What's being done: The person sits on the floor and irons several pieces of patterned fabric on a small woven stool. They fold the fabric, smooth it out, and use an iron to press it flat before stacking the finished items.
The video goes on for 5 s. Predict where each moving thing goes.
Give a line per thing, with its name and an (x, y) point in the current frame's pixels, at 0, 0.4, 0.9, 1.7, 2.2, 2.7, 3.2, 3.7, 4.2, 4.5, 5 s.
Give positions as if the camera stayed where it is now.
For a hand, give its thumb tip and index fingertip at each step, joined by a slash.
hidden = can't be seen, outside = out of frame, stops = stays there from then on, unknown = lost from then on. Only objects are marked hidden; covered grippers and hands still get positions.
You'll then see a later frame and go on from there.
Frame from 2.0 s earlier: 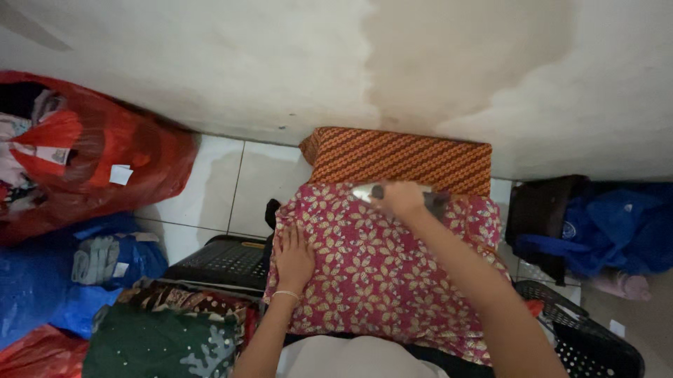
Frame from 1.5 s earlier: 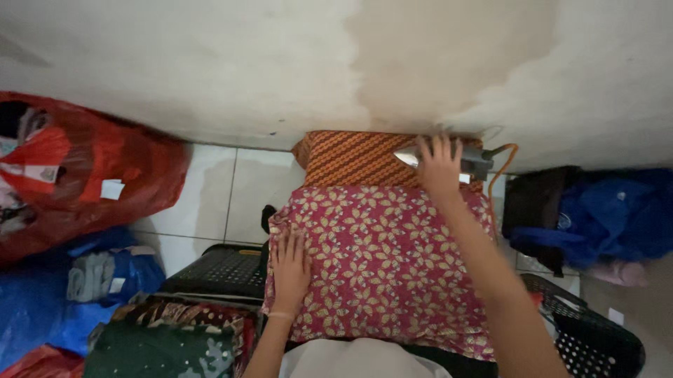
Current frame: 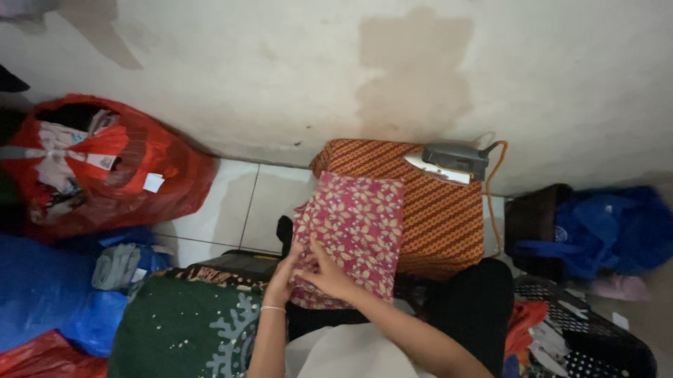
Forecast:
pink floral fabric: (350, 239) (341, 242) (343, 241) (356, 251) (399, 210) (410, 201) (388, 197) (389, 192) (388, 200) stops
left hand: (295, 249)/(308, 245) (293, 265)/(292, 257) (335, 225)/(333, 212) (392, 198)/(378, 184) (326, 179)/(315, 158) (341, 161)/(330, 146) (337, 211)/(321, 194) (328, 203)/(325, 196) (327, 220)/(323, 215) stops
right hand: (302, 271)/(317, 233) (377, 259)/(388, 246) (381, 282)/(370, 274) (393, 301)/(389, 276) (471, 253)/(470, 233) (503, 192)/(500, 176) (436, 225)/(452, 217) (445, 222)/(455, 225) (442, 244)/(454, 245) (446, 243)/(452, 251) (440, 253)/(441, 262)

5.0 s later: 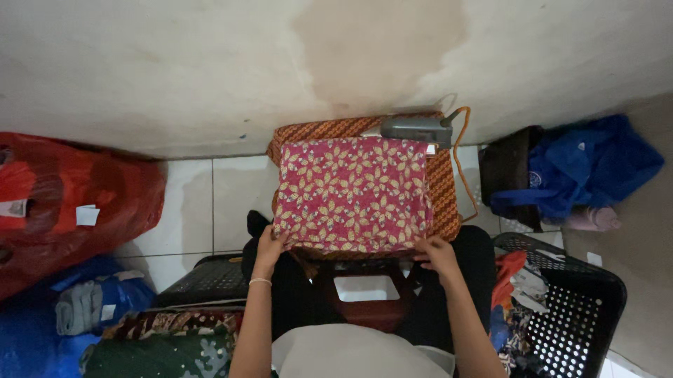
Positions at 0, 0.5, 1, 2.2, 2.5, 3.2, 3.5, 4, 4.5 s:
gray electric iron: (413, 130) (413, 130) (413, 130) (408, 126) (444, 129) (381, 194) (406, 159) (379, 207) (403, 219)
left hand: (291, 225)/(286, 220) (294, 233)/(289, 220) (302, 229)/(297, 208) (340, 248)/(350, 225) (333, 243)/(337, 229) (330, 244)/(330, 237) (332, 245)/(330, 239) (318, 226)/(312, 222) (305, 223)/(280, 212)
right hand: (418, 238)/(421, 246) (423, 231)/(436, 222) (411, 216)/(425, 199) (395, 131)/(391, 110) (444, 128)/(450, 110) (353, 191)/(371, 177) (382, 145)/(403, 146) (356, 215)/(366, 199) (379, 229)/(382, 211)

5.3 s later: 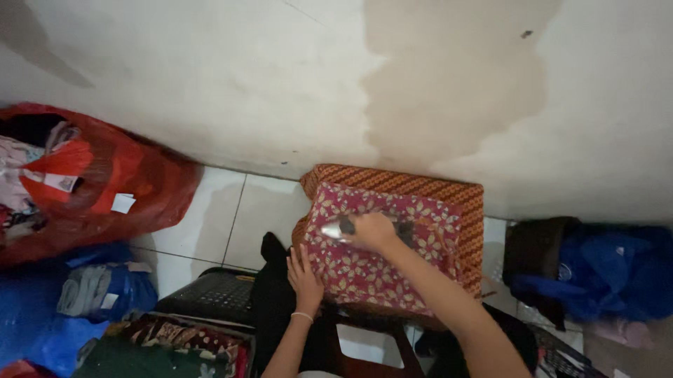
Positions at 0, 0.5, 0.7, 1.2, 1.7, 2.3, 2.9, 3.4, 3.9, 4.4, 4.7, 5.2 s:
gray electric iron: (367, 231) (365, 207) (377, 207) (461, 218) (484, 220) (487, 235) (479, 237) (458, 230) (455, 228) (463, 238) stops
pink floral fabric: (381, 252) (381, 252) (381, 252) (381, 252) (384, 244) (379, 244) (343, 238) (375, 240) (375, 236) (371, 240) (372, 223) (342, 244)
left hand: (323, 262)/(301, 239) (325, 256)/(312, 230) (323, 258)/(312, 232) (341, 266)/(333, 241) (422, 311)/(445, 283) (395, 274)/(388, 258) (317, 268)/(317, 256) (423, 293)/(420, 276) (350, 208)/(353, 185) (341, 198)/(343, 188) (308, 200)/(303, 190) (290, 312)/(303, 294)
right hand: (343, 236)/(355, 222) (337, 199)/(352, 188) (349, 195)/(370, 195) (448, 197)/(470, 197) (479, 198)/(502, 206) (484, 211)/(506, 222) (470, 216)/(490, 221) (443, 210)/(466, 215) (440, 200)/(454, 192) (396, 202)/(404, 179) (431, 194)/(429, 172) (414, 276)/(413, 262)

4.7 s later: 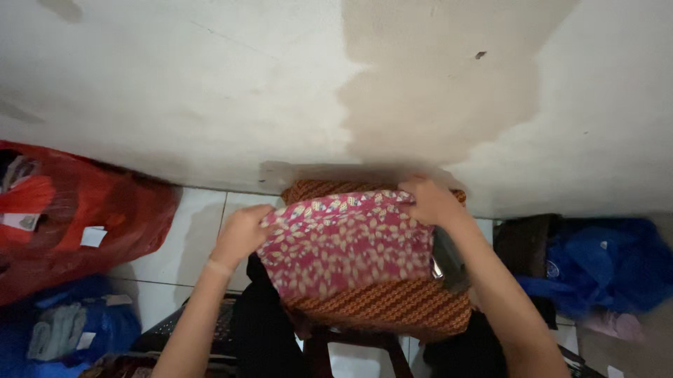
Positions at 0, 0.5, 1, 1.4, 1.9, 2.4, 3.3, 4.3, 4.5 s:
gray electric iron: (448, 258) (448, 258) (448, 258) (448, 258) (448, 258) (448, 258) (443, 244) (350, 235) (347, 220)
pink floral fabric: (347, 242) (319, 266) (329, 276) (330, 273) (328, 273) (359, 255) (368, 254) (348, 266) (352, 269)
left hand: (277, 226)/(271, 216) (267, 342)/(279, 322) (277, 354)/(287, 334) (271, 349)/(262, 333) (270, 296)/(271, 281) (405, 279)/(400, 252) (394, 310)/(388, 281) (348, 303)/(346, 307) (349, 304)/(346, 307)
right hand: (403, 209)/(399, 187) (393, 293)/(390, 279) (330, 355)/(317, 320) (291, 344)/(280, 323) (295, 341)/(289, 324) (402, 297)/(403, 280) (428, 232)/(449, 218) (327, 238)/(338, 218) (321, 221)/(341, 210)

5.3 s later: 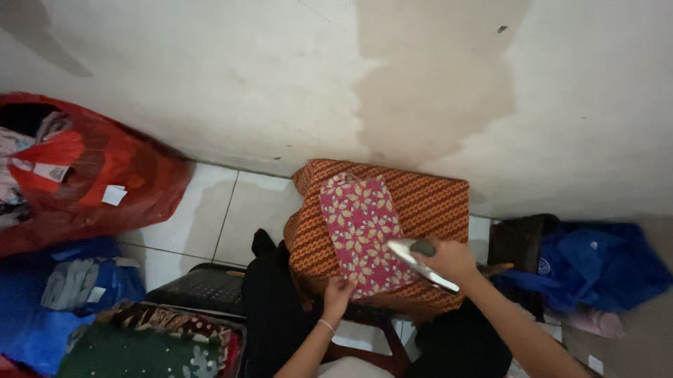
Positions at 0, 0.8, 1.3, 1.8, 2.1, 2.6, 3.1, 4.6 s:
gray electric iron: (431, 264) (426, 235) stops
pink floral fabric: (365, 235) (363, 236) (360, 240) (294, 328) outside outside outside outside
left hand: (359, 272)/(351, 270) (347, 272)/(352, 269) (343, 275)/(352, 272) (253, 313)/(296, 287) outside outside outside outside
right hand: (412, 260)/(426, 248) (381, 247)/(391, 228) (378, 250)/(385, 244) (317, 318)/(319, 276) outside/(218, 337) (188, 372)/(199, 348) outside outside

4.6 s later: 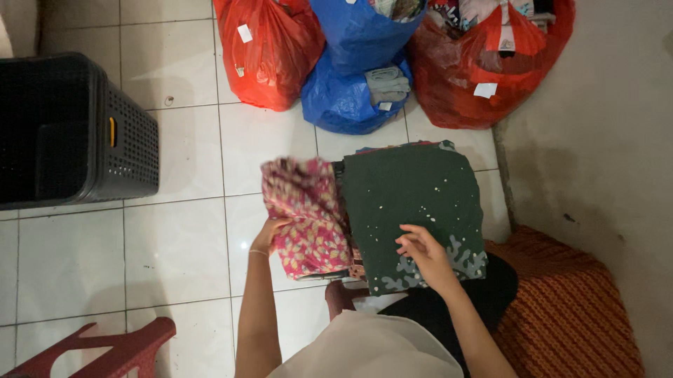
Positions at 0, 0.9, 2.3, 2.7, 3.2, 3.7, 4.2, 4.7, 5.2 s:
pink floral fabric: (307, 218) (310, 216) (325, 241) (316, 231) (316, 231) (316, 231) (316, 231) hidden hidden
dark green patterned fabric: (413, 217) (413, 217) (413, 217) (413, 217) (405, 226) (483, 234) outside (600, 367) (593, 368)
left hand: (292, 219)/(290, 211) (328, 185)/(310, 163) (331, 183)/(327, 179) (340, 224)/(338, 222) (360, 236)/(356, 224) (431, 211)/(422, 172) (509, 276)/(511, 288) (502, 305)/(529, 294) (509, 317)/(549, 348)
right hand: (405, 241)/(401, 228) (402, 242)/(396, 235) (407, 245)/(401, 239) (446, 261)/(470, 245) (389, 282)/(380, 248) (505, 269)/(508, 252) outside outside outside/(525, 360)

